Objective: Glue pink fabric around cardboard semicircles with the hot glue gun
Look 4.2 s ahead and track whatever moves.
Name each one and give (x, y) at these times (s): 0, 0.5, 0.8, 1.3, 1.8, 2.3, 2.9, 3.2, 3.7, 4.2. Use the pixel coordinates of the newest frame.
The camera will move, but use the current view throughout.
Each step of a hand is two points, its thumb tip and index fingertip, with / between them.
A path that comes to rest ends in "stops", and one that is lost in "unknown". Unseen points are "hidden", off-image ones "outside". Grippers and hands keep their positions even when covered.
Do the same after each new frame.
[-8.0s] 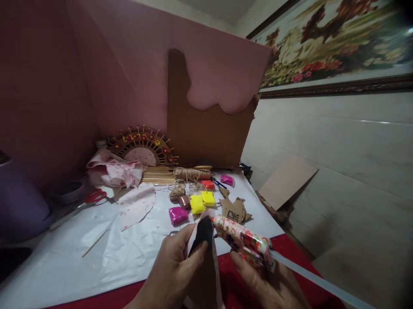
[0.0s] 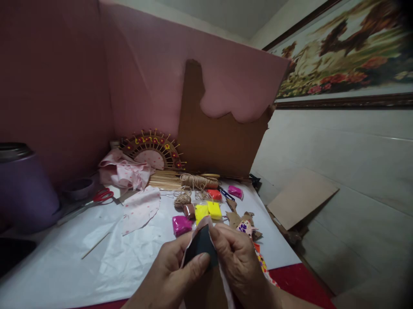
cardboard semicircle with pink fabric: (206, 271) (206, 268) (209, 268) (212, 271) (212, 273) (210, 270) (206, 256) (198, 236) (214, 260) (219, 260)
left hand: (210, 254)/(220, 242) (210, 247)/(217, 244) (213, 252)/(221, 248) (217, 257)/(225, 242) (217, 254)/(222, 246) (215, 245)/(219, 239) (205, 230)/(204, 218) (199, 233)/(197, 228) (203, 268)/(218, 257) (195, 262)/(219, 256)
right hand: (210, 229)/(215, 257) (215, 228)/(214, 257) (220, 229)/(211, 257) (213, 225)/(218, 253) (224, 220)/(217, 255) (219, 224)/(217, 250) (234, 219)/(218, 244) (217, 242)/(217, 250) (234, 248)/(230, 235) (239, 255)/(229, 249)

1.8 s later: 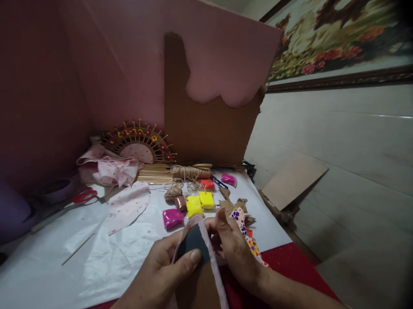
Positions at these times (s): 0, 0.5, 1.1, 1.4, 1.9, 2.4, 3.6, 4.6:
cardboard semicircle with pink fabric: (199, 269) (196, 267) (192, 252) (183, 232) (198, 257) (205, 256) (186, 262) (192, 279)
left hand: (203, 249)/(210, 238) (200, 241)/(206, 232) (190, 225)/(190, 211) (184, 229)/(182, 223) (187, 266)/(201, 255) (180, 259)/(203, 253) (194, 237)/(196, 213) (205, 259)/(213, 243)
right hand: (210, 212)/(205, 248) (206, 217)/(205, 243) (221, 210)/(206, 237) (204, 236)/(205, 243) (222, 240)/(215, 229) (226, 248)/(215, 244) (193, 262)/(202, 271) (213, 234)/(210, 236)

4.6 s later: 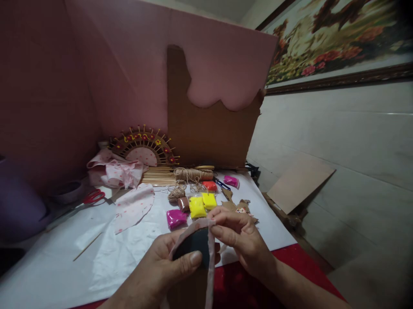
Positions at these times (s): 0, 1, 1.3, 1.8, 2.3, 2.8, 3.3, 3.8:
left hand: (206, 253)/(214, 238) (206, 254)/(216, 246) (210, 258)/(212, 254) (204, 247)/(202, 245) (200, 253)/(205, 240) (195, 258)/(206, 237) (194, 225)/(197, 241) (199, 232)/(210, 246)
right hand: (213, 230)/(211, 232) (224, 232)/(205, 233) (210, 229)/(212, 239) (207, 231)/(209, 238) (207, 234)/(205, 242) (212, 218)/(212, 227) (210, 228)/(212, 237) (207, 226)/(207, 234)

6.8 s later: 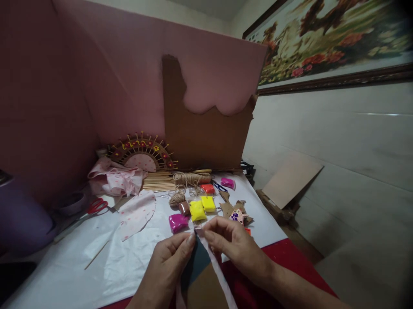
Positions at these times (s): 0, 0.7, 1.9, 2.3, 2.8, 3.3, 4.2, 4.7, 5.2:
cardboard semicircle with pink fabric: (203, 275) (198, 273) (199, 286) (200, 287) (199, 289) stops
left hand: (200, 236)/(211, 243) (192, 233)/(195, 220) (201, 245)/(205, 227) (203, 244)/(208, 230) (200, 244)/(205, 227) (204, 249)/(206, 235) (203, 249)/(204, 235) stops
right hand: (204, 230)/(204, 239) (196, 242)/(198, 244) (202, 228)/(203, 236) (205, 227)/(203, 235) (208, 236)/(203, 241) (207, 241)/(202, 244) (211, 241)/(205, 245) (209, 241)/(205, 249) (207, 245)/(202, 249)

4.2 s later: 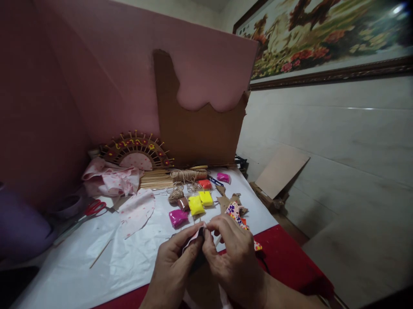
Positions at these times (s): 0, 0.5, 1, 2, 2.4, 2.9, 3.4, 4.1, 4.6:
cardboard semicircle with pink fabric: (201, 273) (201, 274) (202, 274) (207, 273) (207, 274) (207, 274) (207, 269) (168, 232) (184, 251)
floral hot glue gun: (236, 216) (236, 216) (236, 216) (236, 216) (236, 216) (236, 216) (236, 216) (242, 215) (272, 221)
torn printed cardboard scrap: (229, 203) (229, 203) (229, 203) (229, 203) (229, 203) (229, 203) (229, 203) (229, 203) (247, 207)
left hand: (205, 239)/(205, 227) (204, 237)/(206, 226) (203, 238)/(205, 224) (208, 241)/(212, 233) (210, 242)/(212, 232) (210, 243)/(214, 234) (208, 236)/(207, 231) (159, 200)/(156, 192) (178, 212)/(178, 207)
right hand: (212, 231)/(207, 236) (210, 231)/(206, 239) (208, 235)/(204, 239) (211, 228)/(208, 233) (212, 231)/(208, 232) (211, 233)/(206, 236) (226, 221)/(220, 214) (245, 220)/(242, 210) (251, 230)/(243, 240)

